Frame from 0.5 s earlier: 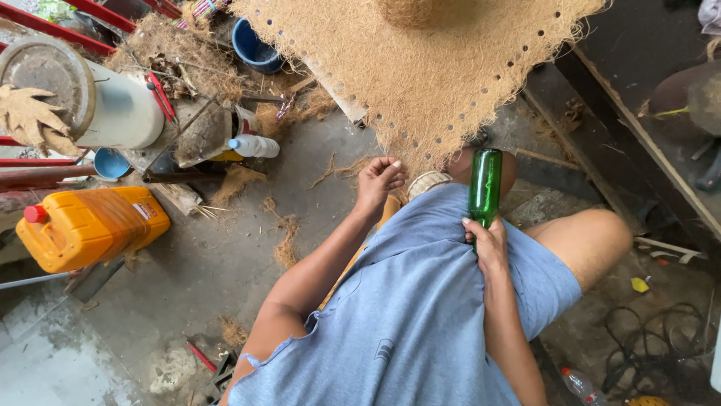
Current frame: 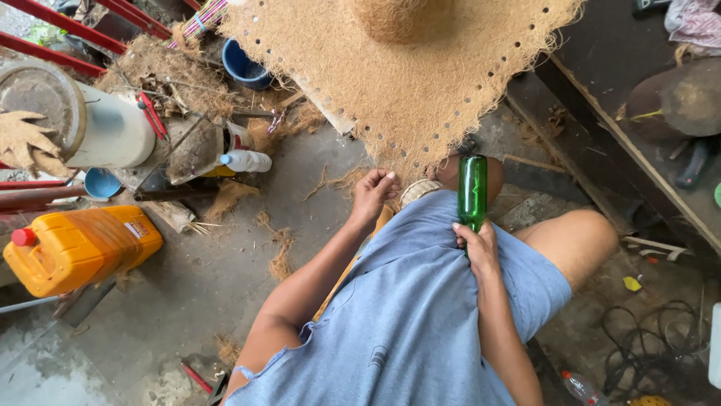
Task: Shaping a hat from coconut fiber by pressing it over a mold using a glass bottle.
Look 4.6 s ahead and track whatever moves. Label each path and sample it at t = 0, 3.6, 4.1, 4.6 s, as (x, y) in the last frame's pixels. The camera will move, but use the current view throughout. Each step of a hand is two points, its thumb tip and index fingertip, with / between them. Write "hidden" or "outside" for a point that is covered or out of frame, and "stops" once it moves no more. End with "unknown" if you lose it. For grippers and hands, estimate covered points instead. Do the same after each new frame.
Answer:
green glass bottle: (472, 195) (484, 206) (502, 217) (538, 227)
coconut fiber hat with square brim: (400, 34) hidden outside outside
right hand: (454, 222)/(464, 221) (469, 236)/(479, 230) (481, 235)/(487, 238) (514, 246)/(516, 249)

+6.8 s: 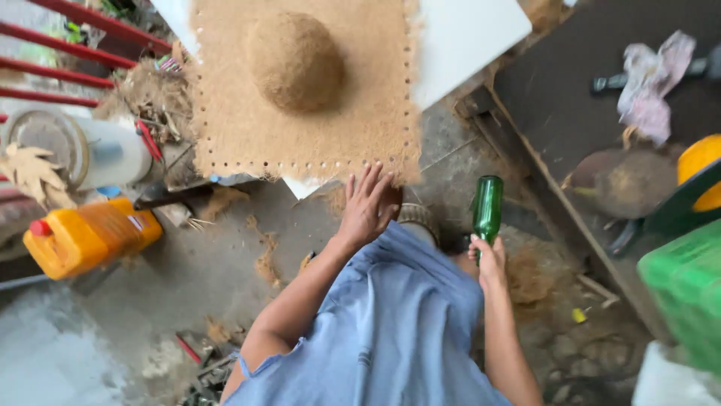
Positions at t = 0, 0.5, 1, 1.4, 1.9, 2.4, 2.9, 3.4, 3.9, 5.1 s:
green glass bottle: (487, 212) (528, 113) (485, 85) (521, 30) (506, 11) (481, 23) (469, 33) (484, 41) (581, 89) (646, 112)
coconut fiber hat with square brim: (300, 68) (294, 52) (281, 41) (265, 9) (269, 19) stops
left hand: (393, 208)/(389, 173) (326, 73)/(265, 16) (298, 32)/outside (293, 19)/outside (365, 133)/(326, 109) (367, 130)/(326, 110) (356, 134)/(326, 115) (345, 140)/(330, 121) (390, 122)/(389, 115) (479, 103)/(466, 70)
right hand: (473, 235)/(480, 238) (510, 148)/(521, 152) (479, 120)/(489, 121) (523, 68)/(531, 74) (518, 42)/(529, 36) (499, 50)/(512, 30) (489, 55)/(502, 34) (506, 54)/(524, 39) (603, 100)/(619, 107) (655, 114)/(668, 108)

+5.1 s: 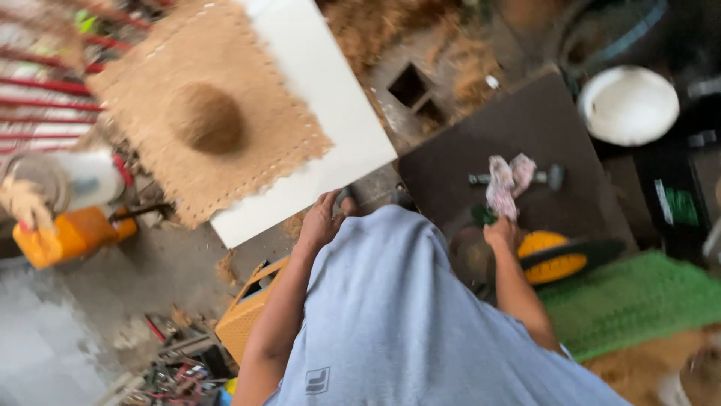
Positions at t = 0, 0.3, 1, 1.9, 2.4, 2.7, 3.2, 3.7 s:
coconut fiber hat with square brim: (207, 117) (207, 117) (201, 114) (230, 143) (244, 145) (245, 146) (249, 149) (249, 151)
left hand: (344, 215)/(338, 191) (281, 184)/(254, 162) (220, 123)/(159, 114) (247, 152)/(188, 148) (230, 157)/(197, 158) (231, 158)/(202, 160) (250, 134)/(224, 123) (255, 141)/(225, 127)
right hand: (486, 221)/(501, 215) (477, 199)/(494, 187) (407, 200)/(411, 193) (391, 141)/(400, 137) (361, 99)/(370, 106) (363, 110)/(377, 103) (288, 34)/(285, 19) (350, 160)/(349, 137)

